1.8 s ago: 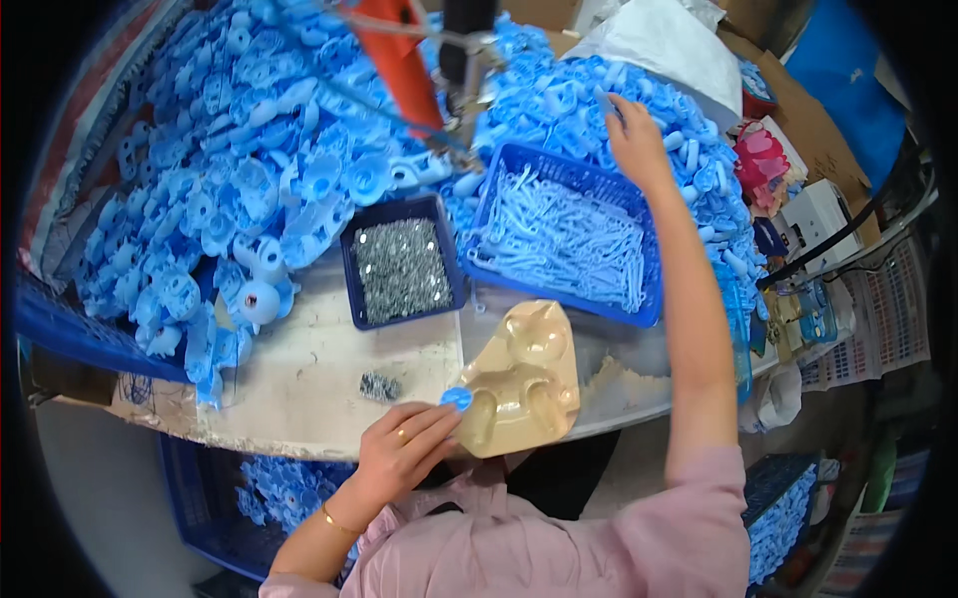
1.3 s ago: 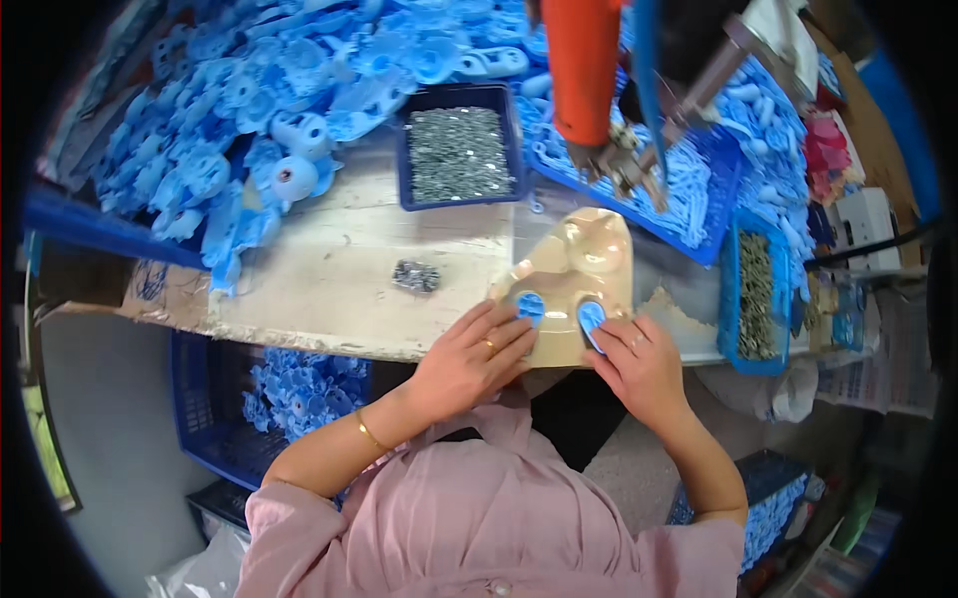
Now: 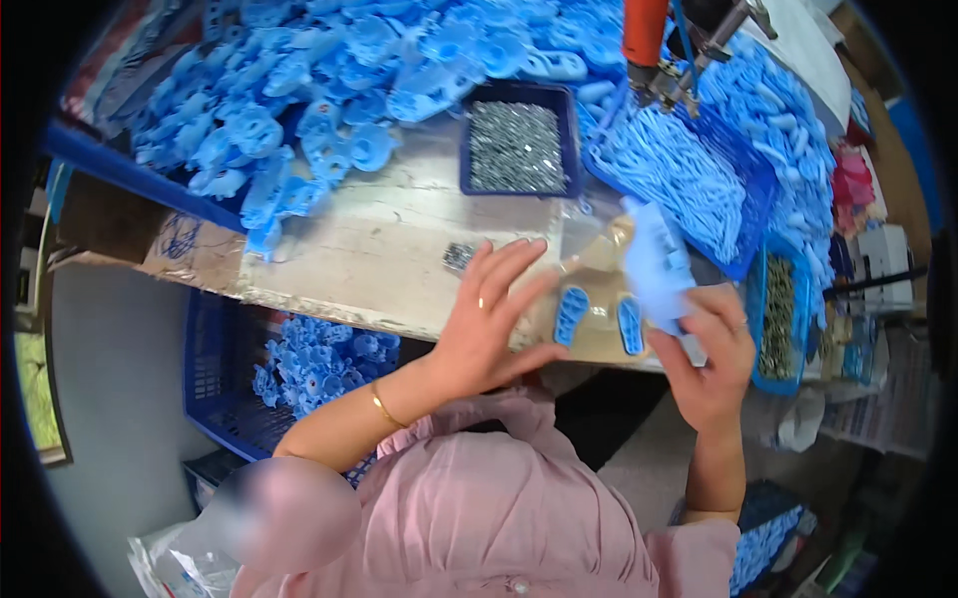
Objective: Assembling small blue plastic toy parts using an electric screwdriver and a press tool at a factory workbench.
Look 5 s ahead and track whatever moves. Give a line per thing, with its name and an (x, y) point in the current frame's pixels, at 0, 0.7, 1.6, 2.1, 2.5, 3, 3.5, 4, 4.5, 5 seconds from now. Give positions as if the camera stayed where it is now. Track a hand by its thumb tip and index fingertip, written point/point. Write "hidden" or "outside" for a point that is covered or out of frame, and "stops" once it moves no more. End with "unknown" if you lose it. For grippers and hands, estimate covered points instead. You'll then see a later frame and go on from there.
blue animal-shaped toy body shell: (657, 266) (617, 284) (620, 294) (631, 294) (627, 287) stops
thin blue plastic link rod: hidden hidden (698, 214) (679, 226) (621, 294) (633, 304) (660, 334) (649, 349) (634, 341) (628, 346)
small olive-colored lever piece: hidden hidden hidden hidden hidden (769, 313) (689, 318) (654, 341) (641, 336) (640, 343)
left hand: (558, 351)/(559, 278) (559, 336)/(575, 261) (563, 338)/(586, 273) (595, 320)/(610, 270) (620, 293)/(631, 297) (630, 317)/(634, 307) (653, 337)/(646, 332) (646, 347)/(638, 334) (632, 347)/(632, 332) (632, 357)/(621, 350)
right hand: (650, 330)/(655, 294) (622, 338)/(602, 311) (680, 223)/(677, 211) (680, 231)/(682, 228) (724, 320)/(724, 307) (774, 316)/(775, 306) (711, 316)/(703, 303) (670, 339)/(667, 331) (656, 337)/(669, 329) (647, 350)/(657, 331)

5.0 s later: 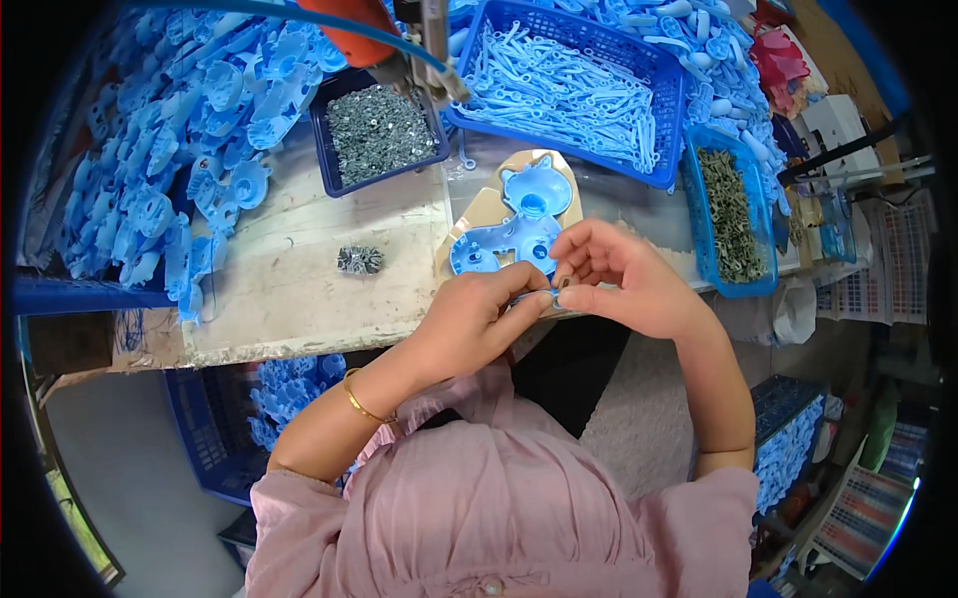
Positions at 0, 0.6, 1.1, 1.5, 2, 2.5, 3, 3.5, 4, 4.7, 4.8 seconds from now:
thin blue plastic link rod: (539, 296) (505, 258) (515, 253) (513, 253) (500, 253) (483, 253) (483, 253) (483, 253) (483, 253) hidden hidden
small olive-colored lever piece: (563, 286) (546, 250) stops
orange electric screwdriver: (353, 27) (353, 27) (353, 27) (353, 27) outside outside outside outside outside (515, 31) (509, 28)
left hand: (550, 305)/(540, 300) (491, 269)/(484, 223) (492, 263)/(484, 256) (493, 256)/(483, 254) (438, 216)/(432, 200) (408, 185)/(399, 185) (396, 171)/(389, 175) (386, 159)/(377, 152) (407, 178)/(395, 171) (467, 256)/(460, 243) (473, 259)/(466, 246)
right hand: (563, 293)/(569, 269) (551, 245)/(560, 226) (547, 251)/(543, 229) (555, 245)/(543, 229) (301, 68)/outside unknown

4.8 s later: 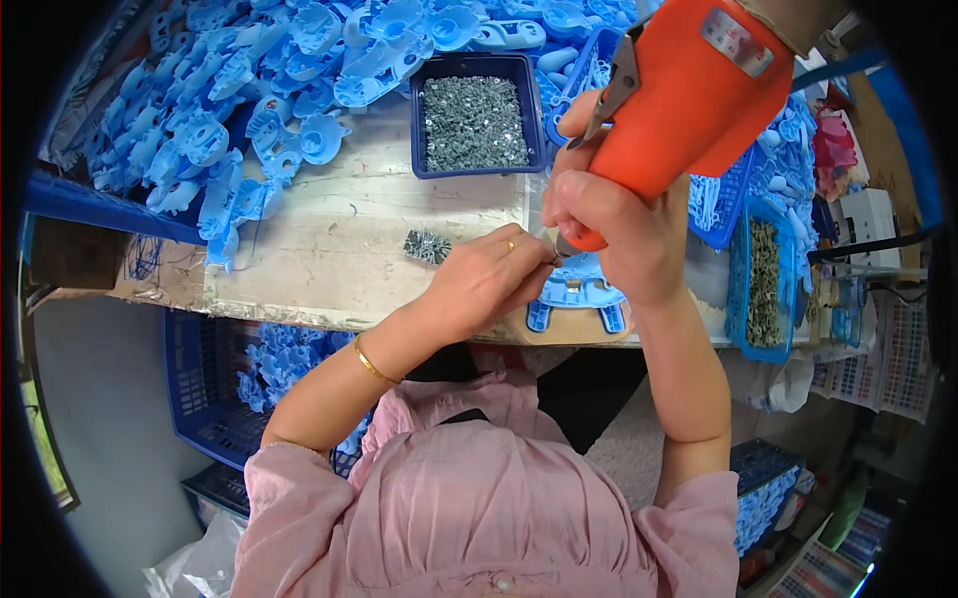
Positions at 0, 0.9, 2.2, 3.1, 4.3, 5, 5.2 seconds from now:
blue animal-shaped toy body shell: (582, 283) (568, 286) (603, 269) (605, 269) hidden hidden hidden
orange electric screwdriver: (686, 97) (652, 164) outside stops
black and metal pneumatic press tool: (574, 54) (574, 54) (694, 82) (741, 171) outside stops
small blue plastic toy leg: hidden hidden hidden hidden (674, 220) (564, 288) (554, 302)
left hand: (547, 276)/(546, 263) (554, 308)/(555, 237) (567, 324)/(579, 275) (581, 312)/(590, 292) (549, 328)/(582, 267) (526, 296)/(551, 274) (525, 308)/(548, 280)
right hand: (561, 179)/(568, 142) (560, 214)/(568, 189) unknown

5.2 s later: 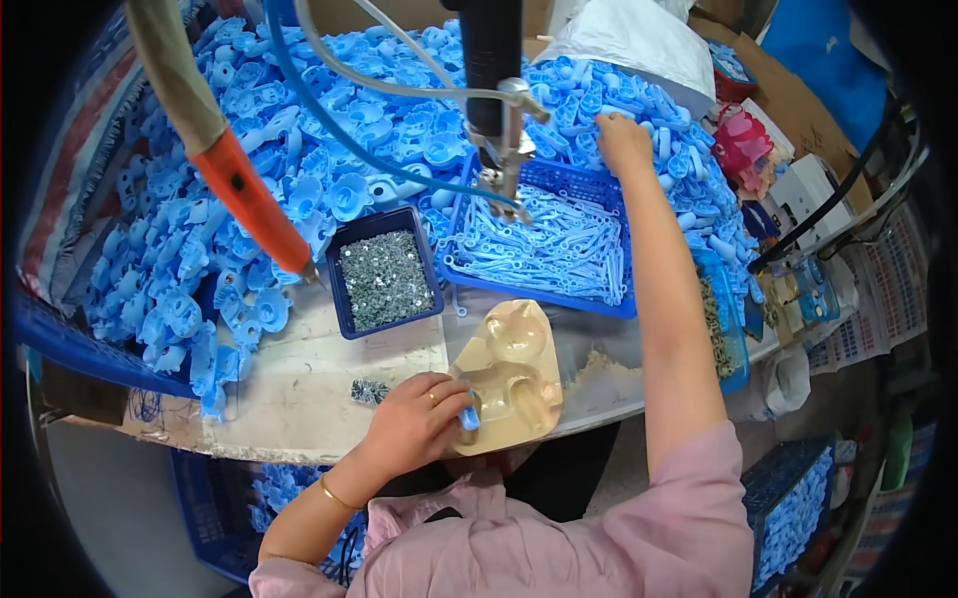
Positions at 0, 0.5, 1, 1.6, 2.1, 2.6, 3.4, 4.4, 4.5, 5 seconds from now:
small blue plastic toy leg: (605, 118) (546, 339) (538, 399) (532, 397) (534, 414) stops
blue animal-shaped toy body shell: hidden hidden hidden (241, 211) (436, 362) (514, 365) (510, 367) stops
thin blue plastic link rod: hidden hidden hidden hidden hidden hidden hidden (565, 241) (579, 226) (515, 380)
left hand: (457, 425)/(468, 399) (465, 444)/(467, 409) (390, 379)/(381, 355) (214, 228)/(212, 219) (363, 436)/(363, 424) (473, 433)/(477, 384) (463, 420)/(451, 358) (477, 426)/(468, 371) (477, 424)/(470, 371) (505, 398)/(512, 370)
right hand: (604, 132)/(598, 123) (561, 371)/(554, 356) (556, 420)/(549, 412) (546, 409)/(543, 405) (536, 401)/(530, 395) (519, 418)/(498, 403) (521, 416)/(490, 404) (566, 243)/(567, 235) (581, 226)/(580, 216) (581, 353)/(571, 346)

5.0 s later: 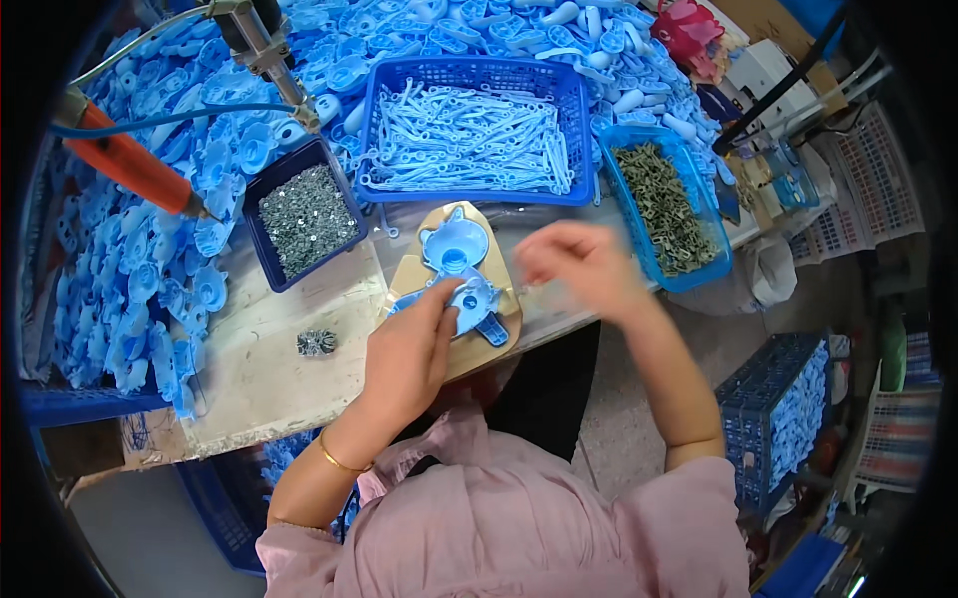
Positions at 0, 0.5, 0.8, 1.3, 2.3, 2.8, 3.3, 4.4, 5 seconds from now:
orange electric screwdriver: (127, 161) (127, 161) (127, 161) (127, 161) (127, 161) (127, 161) (127, 161) (210, 174) (259, 147)
thin blue plastic link rod: (460, 295) (470, 312) (460, 312) (455, 322) (436, 317) (438, 314) (442, 311) (424, 319) (424, 319)
small olive-colored lever piece: hidden (665, 196) (559, 246) (473, 301) (479, 290) (472, 293) stops
left hand: (453, 317)/(455, 284) (459, 333)/(465, 312) (458, 324)/(460, 308) (460, 325)/(447, 320) (437, 328)/(418, 286) (426, 323)/(413, 296) (429, 322)/(419, 317) (326, 228)/(311, 227) (366, 285)/(352, 274)
right hand: (532, 252)/(520, 246) (664, 192)/(664, 189) (553, 252)/(545, 241) (482, 291)/(479, 299) (488, 296)/(479, 277) (477, 290)/(472, 274) (481, 296)/(471, 282) (199, 257)/(206, 217) (250, 229)/(247, 188)

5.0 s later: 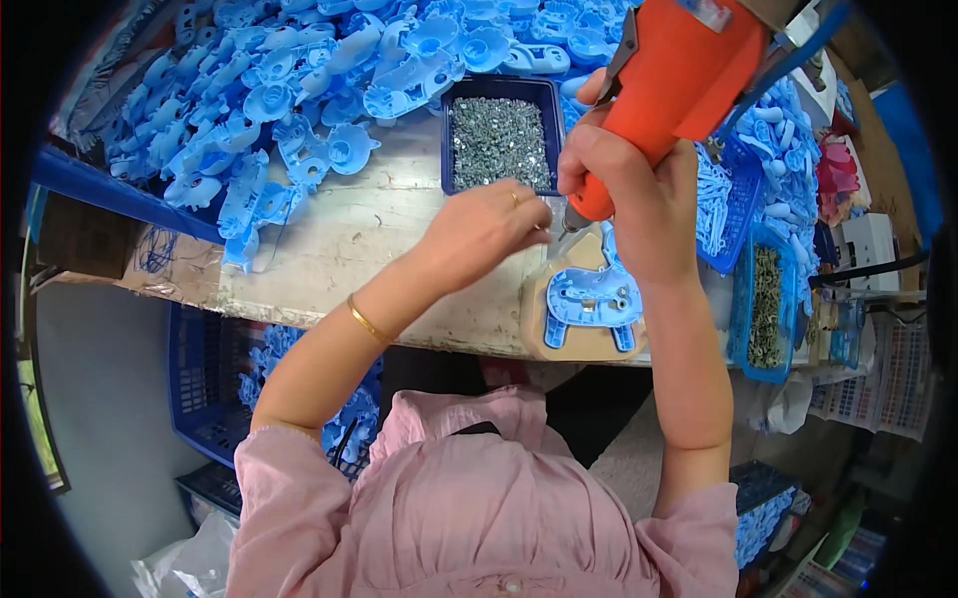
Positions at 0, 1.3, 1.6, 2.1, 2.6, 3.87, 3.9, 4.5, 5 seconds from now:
orange electric screwdriver: (669, 90) (662, 188) (663, 201) (632, 120) outside stops
black and metal pneumatic press tool: (692, 96) (692, 96) (692, 96) (692, 96) (667, 60) (734, 132) (726, 115) outside outside
blue animal-shaped toy body shell: (600, 290) (587, 303) (580, 303) (586, 297) (612, 290) (612, 286) (612, 287) hidden hidden
small blue plastic toy leg: hidden hidden hidden hidden hidden hidden hidden (765, 171) (773, 225)
left hand: (541, 239)/(534, 221) (566, 329)/(568, 260) (567, 327)/(567, 262) (560, 311)/(545, 249) (578, 341)/(591, 310) (600, 338)/(607, 323) (603, 341)/(608, 326) (278, 421)/(263, 398) (528, 388)/(549, 349)
right hand: (578, 132)/(573, 91) (590, 222)/(594, 190) (587, 231)/(595, 218) (563, 196)/(572, 131) unknown

